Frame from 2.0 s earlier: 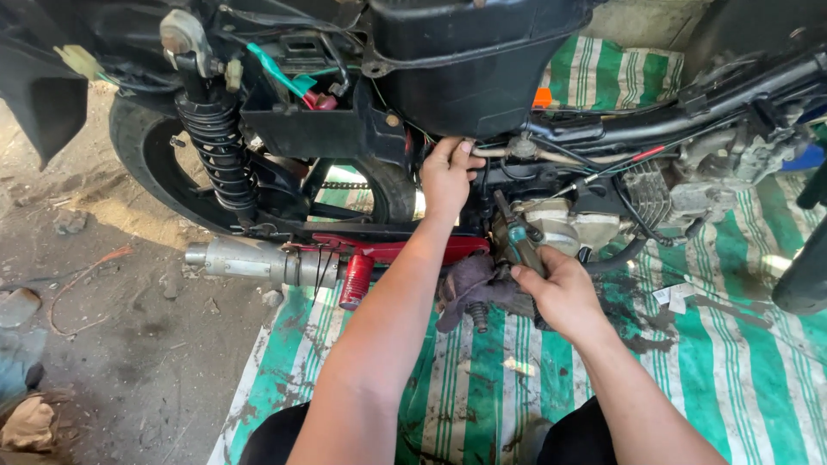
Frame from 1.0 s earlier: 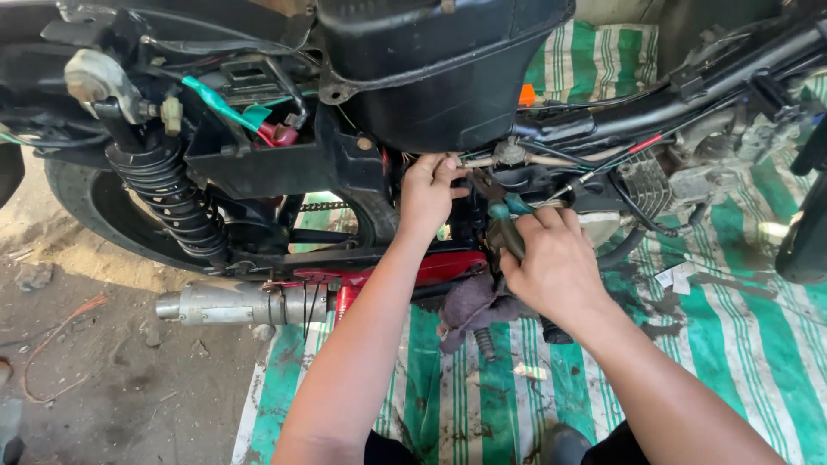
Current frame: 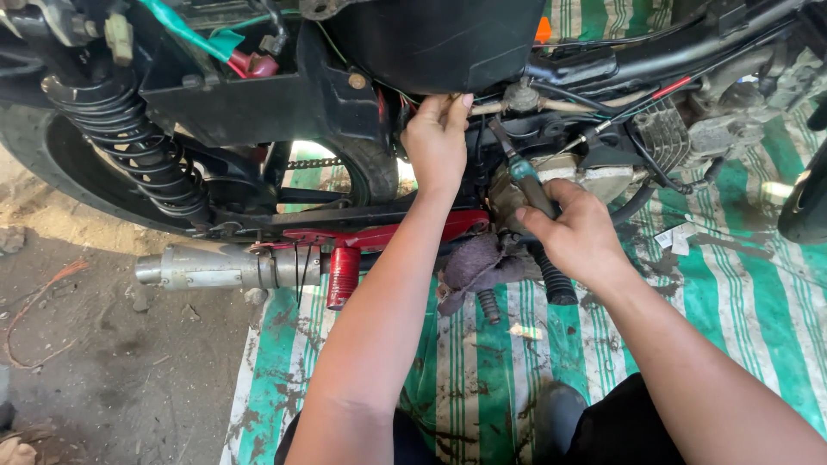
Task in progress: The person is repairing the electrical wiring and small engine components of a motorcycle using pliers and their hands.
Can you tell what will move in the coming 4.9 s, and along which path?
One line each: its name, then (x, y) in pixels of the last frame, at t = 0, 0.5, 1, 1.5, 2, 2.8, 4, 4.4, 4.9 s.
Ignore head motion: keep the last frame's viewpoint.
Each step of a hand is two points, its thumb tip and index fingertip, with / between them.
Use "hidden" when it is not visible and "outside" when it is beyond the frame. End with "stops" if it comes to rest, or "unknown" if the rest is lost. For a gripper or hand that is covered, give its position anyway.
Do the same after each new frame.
pliers with teal and dark handles: (522, 173) (520, 174) (522, 174) (523, 173) (523, 169) (559, 209) (587, 205) (508, 212) (443, 216)
left hand: (468, 94)/(463, 92) (470, 97)/(462, 92) (470, 96)/(466, 91) (470, 97)/(465, 94) (468, 96)/(473, 93) (465, 94)/(468, 91) (455, 227)/(460, 215) (395, 210)/(400, 204) (423, 206)/(420, 202)
right hand: (524, 212)/(527, 212) (524, 213)/(527, 213) (524, 206)/(526, 213) (529, 214)/(530, 215) (531, 210)/(535, 215) (587, 241)/(596, 238) (621, 231)/(612, 224) (535, 248)/(526, 226) (473, 244)/(464, 221)

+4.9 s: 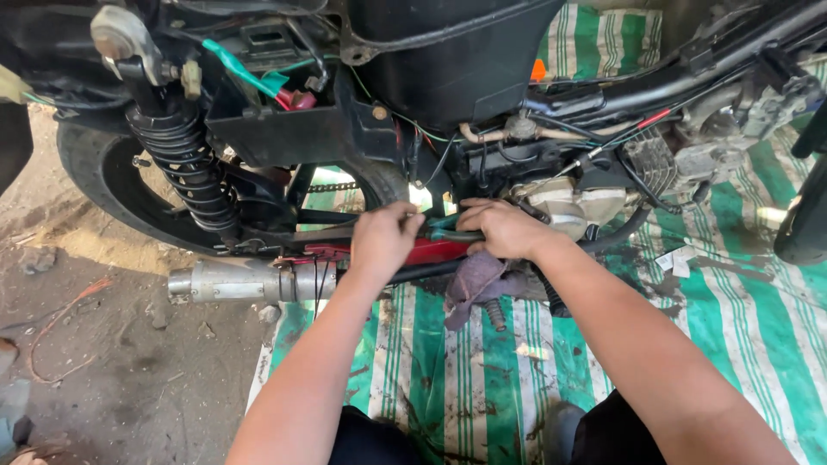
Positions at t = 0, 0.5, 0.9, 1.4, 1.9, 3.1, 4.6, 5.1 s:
pliers with teal and dark handles: (439, 229) (451, 193) stops
left hand: (420, 219)/(418, 215) (441, 131)/(442, 113) (451, 115)/(450, 114) (449, 107)/(452, 102) (448, 108)/(452, 102) (450, 114)/(453, 105) (447, 122)/(453, 93) (455, 124)/(456, 96)
right hand: (468, 256)/(460, 234) (454, 129)/(463, 119) (454, 120)/(449, 118) (461, 108)/(461, 108) (459, 109)/(458, 104) (462, 112)/(462, 108) (461, 103)/(459, 93) (464, 104)/(459, 110)

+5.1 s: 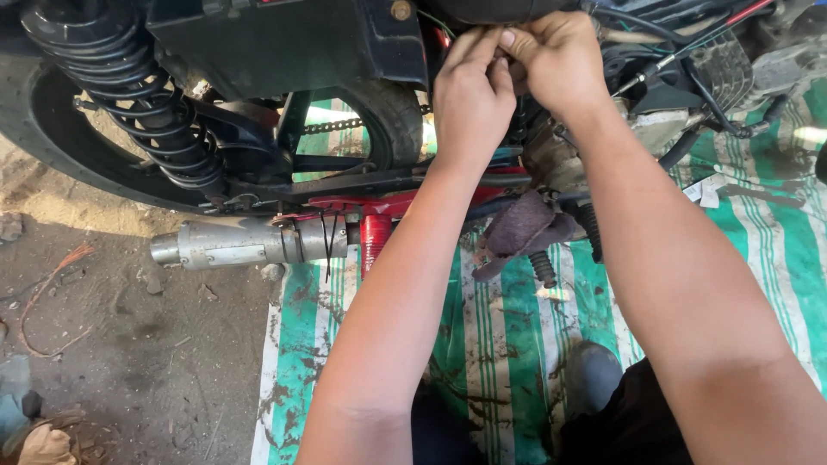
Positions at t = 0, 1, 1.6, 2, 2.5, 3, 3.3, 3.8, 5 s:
left hand: (498, 64)/(501, 24) (502, 39)/(502, 35) (495, 41)/(487, 37) (485, 42)/(494, 35) (492, 36)/(494, 38) (495, 35)/(498, 31) (502, 40)/(504, 35) (507, 54)/(512, 57) (505, 53)/(503, 43)
right hand: (507, 35)/(500, 43) (510, 48)/(502, 56) (502, 47)/(499, 47) (508, 53)/(501, 46) (503, 44)/(506, 37) (509, 40)/(507, 35) (517, 42)/(514, 36) (583, 59)/(594, 23) (521, 74)/(515, 44)

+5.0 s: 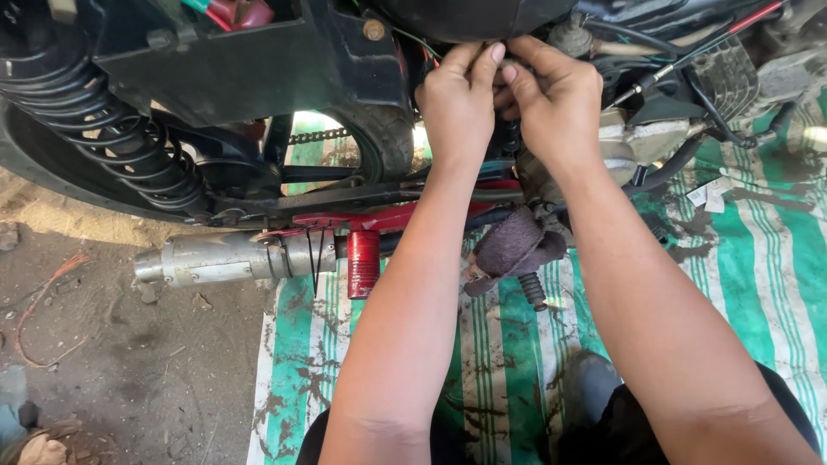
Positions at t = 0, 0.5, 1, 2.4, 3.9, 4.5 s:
left hand: (494, 52)/(492, 42) (493, 49)/(489, 40) (492, 55)/(491, 43) (486, 58)/(482, 43) (479, 84)/(484, 56) (480, 85)/(480, 58)
right hand: (511, 74)/(505, 42) (509, 58)/(500, 39) (508, 54)/(490, 55) (502, 58)/(486, 53) (487, 57)/(501, 62) (486, 62)/(497, 56)

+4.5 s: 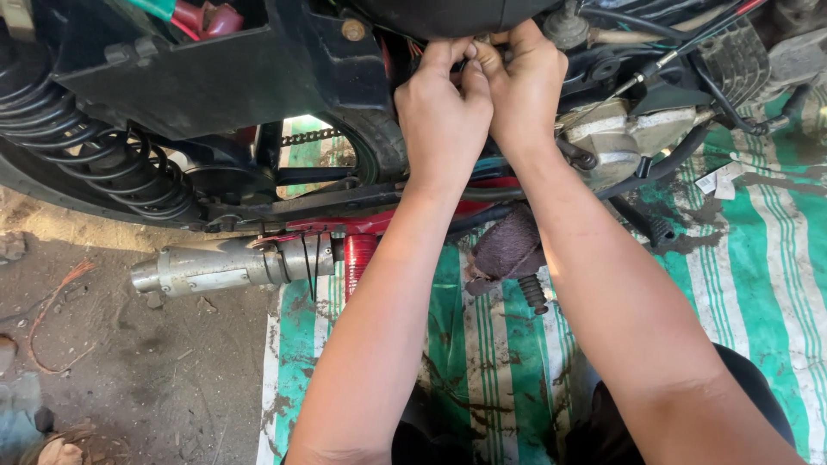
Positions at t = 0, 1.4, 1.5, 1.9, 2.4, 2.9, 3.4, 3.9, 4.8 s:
left hand: (469, 71)/(468, 42) (464, 76)/(469, 52) (466, 78)/(468, 50) (464, 78)/(466, 51) (465, 80)/(458, 42) (468, 83)/(451, 60) (455, 76)/(441, 59) (457, 72)/(441, 49) (455, 63)/(435, 42)
right hand: (476, 46)/(487, 40) (478, 52)/(471, 50) (479, 53)/(473, 41) (472, 50)/(479, 41) (473, 52)/(475, 41) (472, 61)/(470, 40) (470, 46)/(471, 46) (474, 56)/(461, 56) (467, 51)/(453, 50)

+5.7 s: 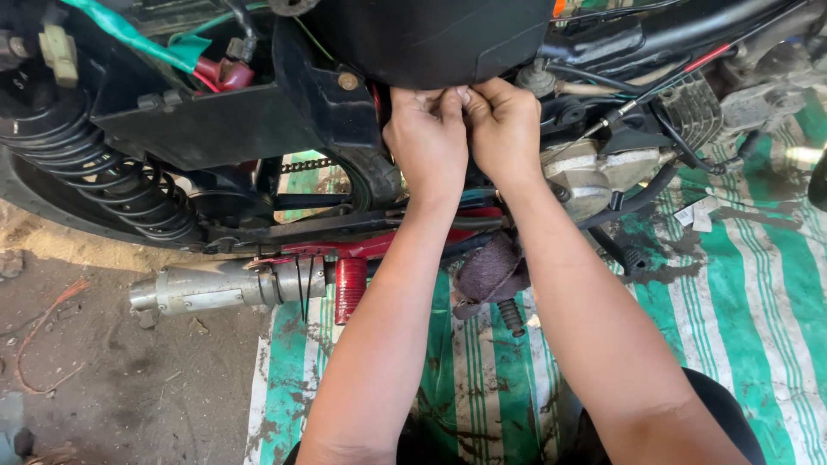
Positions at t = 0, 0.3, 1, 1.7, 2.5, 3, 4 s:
left hand: (452, 95)/(435, 81) (454, 92)/(440, 83) (458, 96)/(458, 87) (464, 89)/(464, 84) (459, 93)/(453, 88) stops
right hand: (466, 94)/(462, 88) (470, 95)/(469, 94) (496, 93)/(489, 85) (477, 81)/(469, 103) (472, 89)/(459, 93) (465, 94)/(450, 104) (467, 98)/(462, 88)

